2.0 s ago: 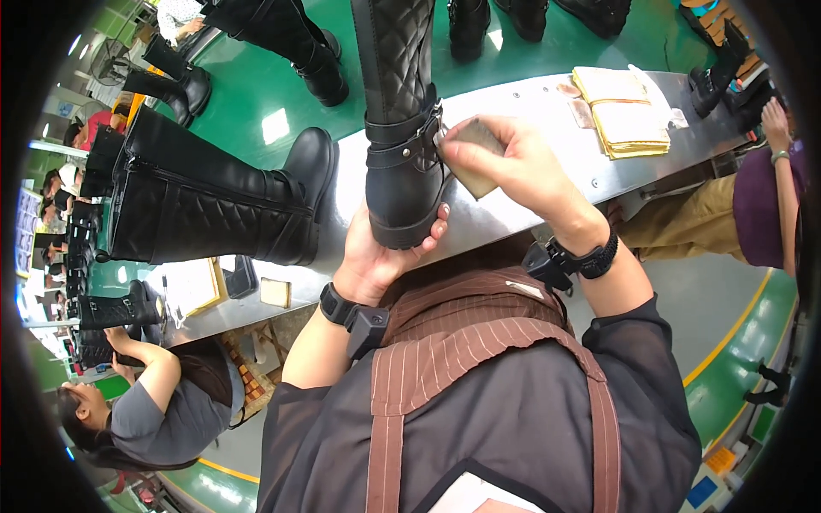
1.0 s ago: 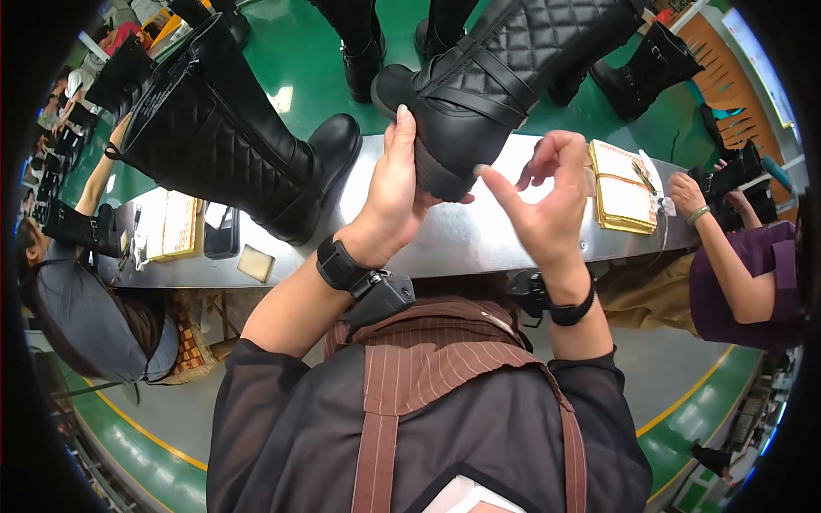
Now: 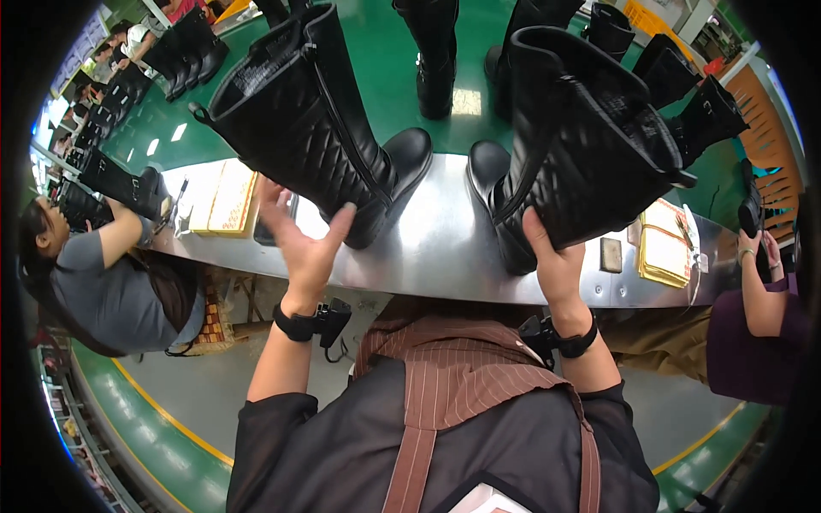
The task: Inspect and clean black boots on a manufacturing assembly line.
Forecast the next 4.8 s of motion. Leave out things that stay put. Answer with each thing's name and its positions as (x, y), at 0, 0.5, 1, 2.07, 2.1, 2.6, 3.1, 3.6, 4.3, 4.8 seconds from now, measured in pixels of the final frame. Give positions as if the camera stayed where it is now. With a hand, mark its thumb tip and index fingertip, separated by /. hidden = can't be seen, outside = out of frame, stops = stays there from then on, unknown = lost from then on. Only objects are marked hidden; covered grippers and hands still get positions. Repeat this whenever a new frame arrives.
black quilted tall boot: (577, 160) (504, 149) (438, 153) (489, 157) (486, 156) (466, 148) (461, 153) (455, 138) (433, 151) (477, 110)
black quilted tall boot: (314, 135) (437, 133) (388, 48) (567, 159) (565, 158) (557, 161) (545, 168) (517, 155) (498, 153) (530, 139)
left hand: (347, 210)/(293, 181) (460, 250)/(423, 167) (421, 167)/(435, 156) (463, 254)/(427, 175) (470, 259)/(431, 175) (470, 259)/(436, 170) (437, 247)/(406, 193) (425, 219)/(427, 205) (437, 250)/(419, 196) (508, 205)/(482, 157)
right hand: (527, 217)/(531, 202) (468, 259)/(496, 186) (514, 233)/(556, 149) (503, 251)/(530, 205) (502, 253)/(531, 205) (500, 262)/(533, 209) (533, 263)/(552, 233) (542, 250)/(539, 221) (499, 286)/(523, 237) (502, 276)/(510, 239)

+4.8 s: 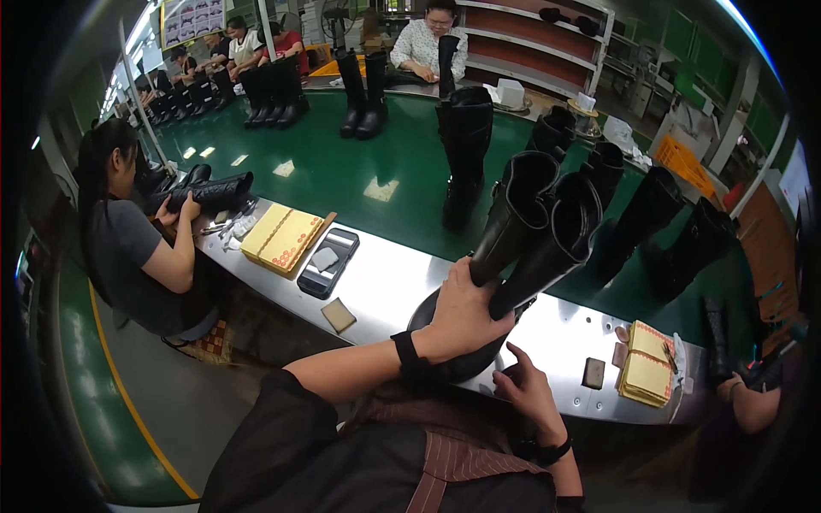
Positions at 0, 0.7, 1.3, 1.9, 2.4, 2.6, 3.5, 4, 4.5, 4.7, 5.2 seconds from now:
black quilted tall boot: (505, 237) (438, 187) (317, 124) (406, 76) (416, 81) (415, 73) (413, 103) stops
black quilted tall boot: (541, 267) (482, 243) (361, 147) (428, 78) (458, 75) (460, 77) (488, 110) stops
black quilted tall boot: (466, 154) (466, 154) (466, 154) (466, 154) (466, 154) (466, 154) (466, 154) (482, 130) (574, 210) (570, 240) (544, 249)
black quilted tall boot: (549, 139) (549, 139) (549, 139) (549, 139) (549, 139) (549, 139) (549, 139) (520, 149) (591, 245) (597, 291) (637, 315)
left hand: (512, 316)/(501, 275) (482, 267)/(473, 249) (352, 159)/(343, 159) (431, 107)/(415, 111) (426, 144)/(417, 145) (423, 148)/(416, 149) (430, 198)/(444, 177) (510, 156)/(487, 146) (516, 290)/(512, 244) (477, 283)/(489, 243) (467, 229)/(477, 205)
right hand: (495, 377)/(509, 348) (525, 359)/(525, 353) (524, 367)/(523, 363) (524, 379)/(526, 373) (522, 379)/(524, 372) (518, 379)/(524, 368) (514, 366)/(516, 362) (515, 363)/(517, 359) (457, 346)/(530, 275) (485, 339)/(542, 292) (598, 351)/(617, 340)

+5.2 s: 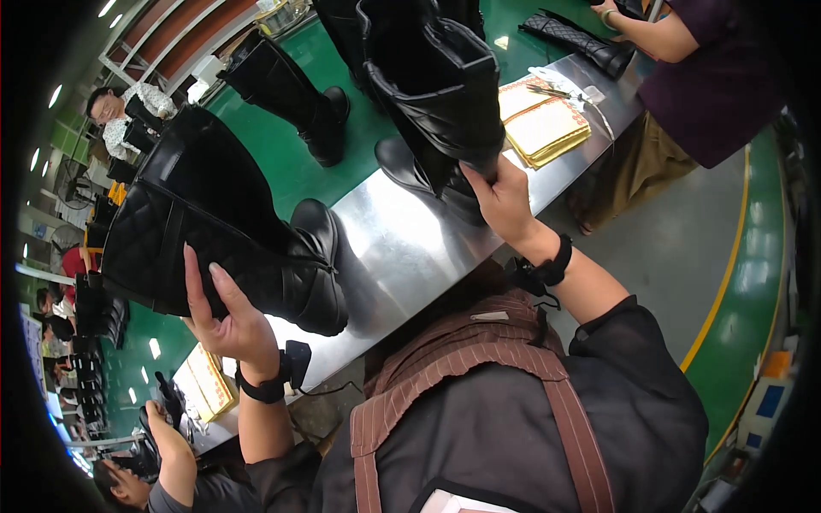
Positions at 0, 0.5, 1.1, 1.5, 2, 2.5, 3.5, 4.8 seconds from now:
black quilted tall boot: (224, 237) (253, 228) (212, 259) (212, 259) (259, 330) (260, 237) (268, 243) (285, 226)
black quilted tall boot: (436, 115) (454, 97) stops
left hand: (214, 266)/(192, 249) (239, 266)/(227, 244) (266, 316)/(171, 373) (218, 329)/(159, 274) (280, 456)/(301, 450) (280, 385)/(156, 342) (345, 295)/(325, 277) (347, 290)/(321, 270)
right hand: (461, 171)/(467, 142) (501, 201)/(486, 174) (515, 138)/(519, 113) (546, 189)/(544, 166) (297, 232)/(281, 206) (299, 205)/(296, 189) (339, 264)/(358, 276) (355, 261)/(360, 270)

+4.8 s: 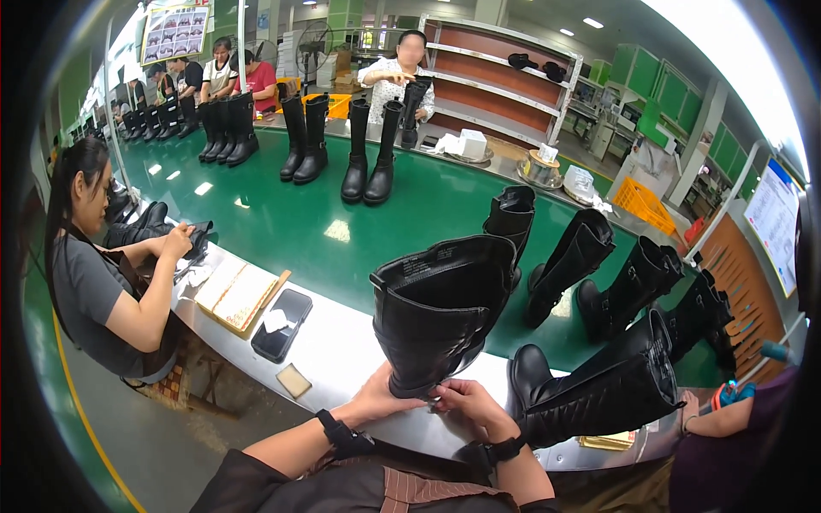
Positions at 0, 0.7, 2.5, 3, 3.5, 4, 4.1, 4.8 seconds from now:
black quilted tall boot: (434, 321) (443, 323) (442, 309) (463, 322) (475, 331) (484, 340) (483, 342) (488, 337)
left hand: (421, 399)/(419, 369) (419, 400)/(416, 375) (420, 389)/(413, 355) (426, 374)/(396, 311) (498, 309)/(492, 297) (495, 316)/(494, 304) (495, 317)/(494, 305) (489, 313)/(488, 305)
right hand: (438, 388)/(430, 394) (501, 344)/(487, 367) (499, 321)/(477, 346) (510, 319)/(501, 335) (495, 328)/(483, 347) (517, 316)/(521, 299) (518, 319)/(519, 304) (556, 308)/(557, 310)

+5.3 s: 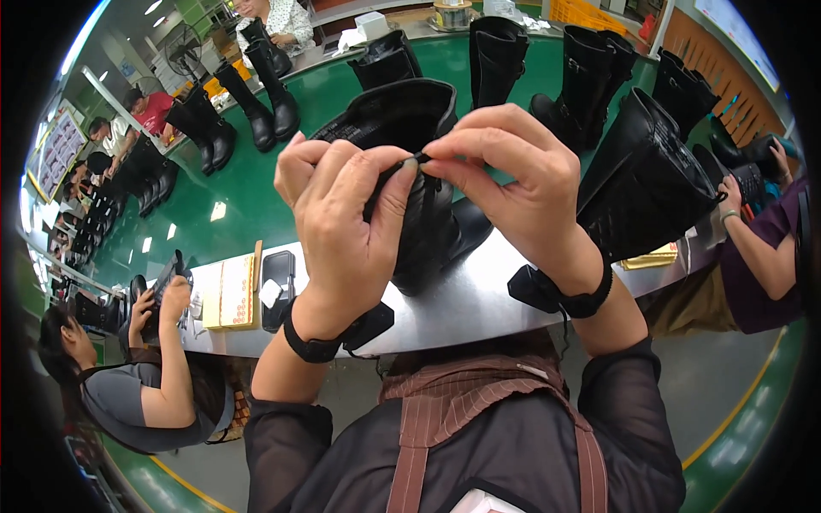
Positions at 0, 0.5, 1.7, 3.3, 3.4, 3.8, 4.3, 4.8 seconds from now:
black quilted tall boot: (417, 192) (383, 169) (376, 189) (411, 160) (412, 159) (485, 185) (470, 200) (473, 197)
left hand: (408, 172)/(400, 163) (417, 200)/(410, 185) (391, 196)/(234, 146) (434, 308)/(406, 245) (430, 306)/(398, 241) (415, 277)/(336, 207) (325, 227)/(370, 201) (346, 221)/(384, 205)
right hand: (440, 165)/(442, 146) (443, 190)/(442, 173) (450, 169)/(450, 158) (470, 166)/(456, 117) (453, 214)/(456, 132) (453, 214)/(443, 195) (477, 237)/(463, 210) (445, 263)/(440, 218)

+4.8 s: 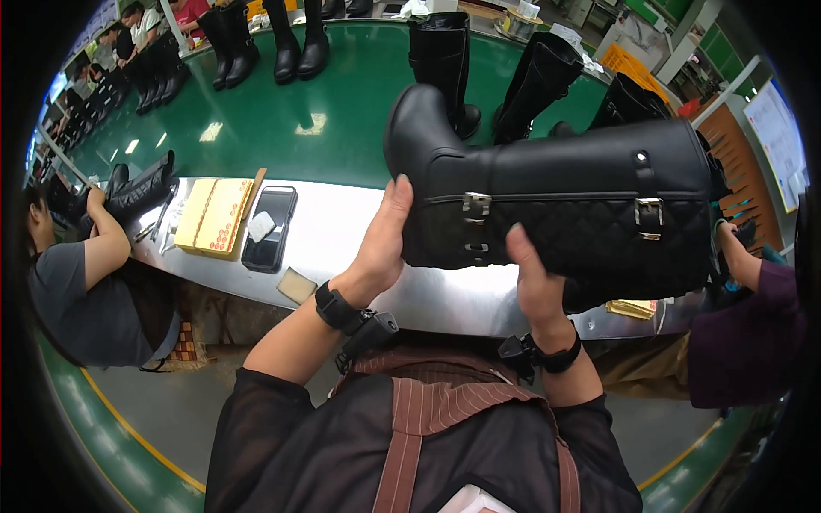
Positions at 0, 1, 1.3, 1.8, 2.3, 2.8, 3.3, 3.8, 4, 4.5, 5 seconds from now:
black quilted tall boot: (539, 199) (360, 144) (330, 168) stops
black quilted tall boot: (603, 292) (603, 292) (642, 255) (647, 258) (662, 257) (662, 289) (633, 273) (614, 248) (618, 248) (666, 261) (611, 240)
left hand: (396, 175)/(432, 174) (291, 218)/(304, 194) (346, 232)/(288, 195) (546, 267)/(551, 187) (573, 257)/(586, 194) (541, 219)/(554, 201) (518, 260)/(521, 231) (518, 298)/(511, 305) (518, 292)/(511, 313) (633, 236)/(597, 297) (347, 285)/(311, 268)
right hand: (493, 250)/(499, 206) (586, 311)/(608, 291) (576, 281)/(582, 269) (563, 296)/(587, 256) (659, 296)/(654, 284) (647, 333)/(654, 336) (642, 251)/(715, 242) (551, 317)/(574, 273) (535, 313)/(549, 280) (527, 311)/(540, 288) (535, 307)/(541, 263)

